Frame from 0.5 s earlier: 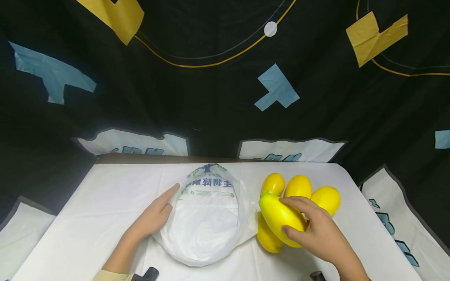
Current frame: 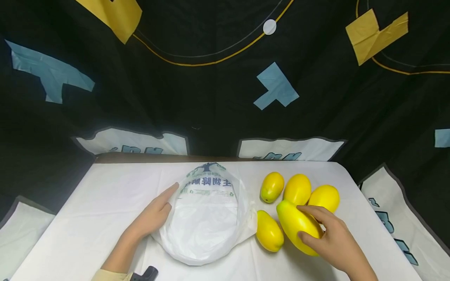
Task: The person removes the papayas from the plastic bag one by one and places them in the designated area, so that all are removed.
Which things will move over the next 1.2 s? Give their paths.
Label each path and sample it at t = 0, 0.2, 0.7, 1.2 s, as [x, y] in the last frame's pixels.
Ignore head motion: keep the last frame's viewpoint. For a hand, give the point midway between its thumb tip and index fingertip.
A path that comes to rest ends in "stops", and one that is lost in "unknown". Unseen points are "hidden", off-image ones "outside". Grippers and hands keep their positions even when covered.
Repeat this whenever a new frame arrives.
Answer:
large yellow papaya with green tip: [300, 227] [303, 232] [304, 243] [305, 241]
right hand: [290, 219] [292, 222] [293, 232] [294, 226]

